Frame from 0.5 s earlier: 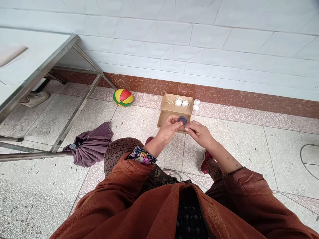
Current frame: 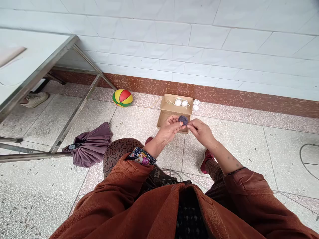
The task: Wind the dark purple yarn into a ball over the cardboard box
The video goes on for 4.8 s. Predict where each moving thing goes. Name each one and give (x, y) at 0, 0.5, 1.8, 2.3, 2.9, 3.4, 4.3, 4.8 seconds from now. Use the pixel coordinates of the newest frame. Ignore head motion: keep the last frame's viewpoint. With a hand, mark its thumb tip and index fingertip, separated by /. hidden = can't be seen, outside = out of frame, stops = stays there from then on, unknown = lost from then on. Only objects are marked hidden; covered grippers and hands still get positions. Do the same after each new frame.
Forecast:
dark purple yarn ball: (183, 121) (189, 129) (188, 129) (188, 131) (188, 129) (185, 128) (188, 131) (181, 122)
left hand: (184, 124)/(180, 120) (188, 131)/(186, 126) (189, 133)/(187, 127) (190, 136)/(186, 129) (188, 133)/(185, 127) (188, 133)/(183, 122) (189, 136)/(190, 122) (184, 125)/(182, 120)

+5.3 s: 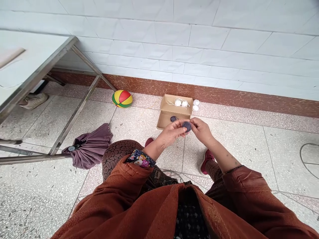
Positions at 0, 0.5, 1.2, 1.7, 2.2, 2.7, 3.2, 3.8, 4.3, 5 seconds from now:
dark purple yarn ball: (186, 126) (183, 124) (181, 122) (188, 130) (179, 119) (188, 129) (181, 120) (185, 124) (182, 125) (182, 126)
left hand: (188, 129)/(189, 122) (188, 127)/(187, 123) (183, 124)/(182, 119) (190, 133)/(186, 128) (182, 122)/(178, 118) (188, 131)/(186, 127) (181, 122)/(178, 119) (183, 125)/(183, 121) (185, 131)/(182, 124) (186, 132)/(181, 126)
right hand: (188, 123)/(188, 126) (185, 127)/(186, 130) (185, 127)/(185, 130) (188, 121)/(189, 125) (183, 128)/(184, 130) (187, 120)/(189, 124) (183, 129)/(182, 131) (187, 123)/(187, 126) (185, 129)/(185, 131) (185, 129)/(185, 132)

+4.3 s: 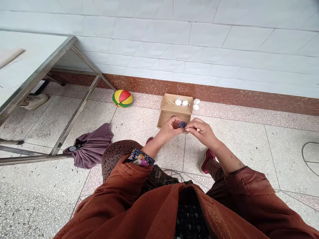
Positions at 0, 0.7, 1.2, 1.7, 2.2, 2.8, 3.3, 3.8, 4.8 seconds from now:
dark purple yarn ball: (182, 125) (182, 126) (181, 124) (181, 123) (182, 123) (178, 118) (187, 128) (188, 130) (185, 134)
left hand: (186, 131)/(182, 124) (187, 132)/(182, 126) (185, 128)/(179, 123) (184, 127)/(178, 121) (183, 126)/(178, 121) (179, 121)/(175, 117) (187, 132)/(183, 125) (188, 134)/(185, 128) (186, 135)/(182, 130)

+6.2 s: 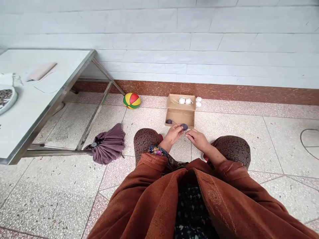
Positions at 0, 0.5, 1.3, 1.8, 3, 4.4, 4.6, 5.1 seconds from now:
dark purple yarn ball: (184, 127) (198, 133) (189, 138) (194, 139) (187, 139) (194, 149) (185, 140) (188, 142)
left hand: (185, 127)/(184, 126) (198, 133)/(196, 126) (194, 143)/(191, 133) (195, 140)/(192, 135) (191, 143)/(183, 136) (194, 153)/(191, 141) (187, 142)/(182, 136) (191, 146)/(184, 138)
right hand: (186, 135)/(185, 137) (195, 126)/(196, 128) (192, 149)/(189, 150) (194, 133)/(194, 135) (189, 147)/(188, 149) (194, 141)/(195, 145) (187, 152)/(188, 154) (190, 149)/(190, 153)

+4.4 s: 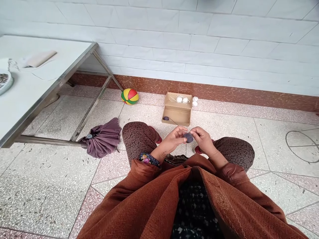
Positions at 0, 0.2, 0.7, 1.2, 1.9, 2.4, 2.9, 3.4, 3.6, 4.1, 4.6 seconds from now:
dark purple yarn ball: (188, 137) (181, 130) (183, 132) (184, 132) (181, 132) (183, 133) (189, 141) (189, 139) (189, 138) (183, 134) (182, 135)
left hand: (188, 140)/(186, 131) (182, 131)/(178, 127) (186, 135)/(180, 129) (186, 136)/(180, 127) (185, 134)/(180, 129) (182, 134)/(180, 131) (188, 141)/(189, 133) (188, 143)/(187, 136) (188, 145)/(190, 135) (185, 140)/(182, 132) (183, 138)/(182, 130)
right hand: (189, 131)/(189, 136) (182, 141)/(183, 144) (185, 139)/(185, 143) (184, 136)/(184, 140) (182, 142)/(182, 145) (185, 139)/(184, 142) (189, 134)/(189, 138) (186, 141)/(185, 139) (187, 141)/(185, 138) (185, 141)/(184, 144) (182, 144)/(183, 147)

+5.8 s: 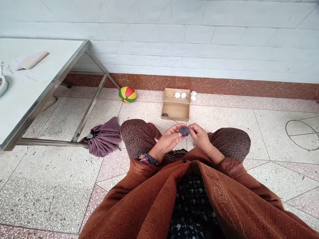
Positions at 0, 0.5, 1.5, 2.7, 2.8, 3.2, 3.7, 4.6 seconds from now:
dark purple yarn ball: (184, 131) (185, 133) (179, 130) (180, 132) (183, 135) (178, 127) (183, 119) (178, 115)
left hand: (184, 134)/(185, 126) (184, 137)/(183, 124) (181, 133)/(177, 124) (182, 135)/(178, 125) (185, 139)/(182, 127) (178, 130)/(176, 121) (183, 121)/(181, 116) (181, 116)/(178, 111)
right hand: (187, 128)/(187, 132) (184, 125)/(184, 129) (179, 137)/(178, 138) (180, 137)/(180, 139) (182, 132)/(182, 135) (180, 135)/(181, 139) (181, 114)/(181, 117) (180, 122)/(180, 124)

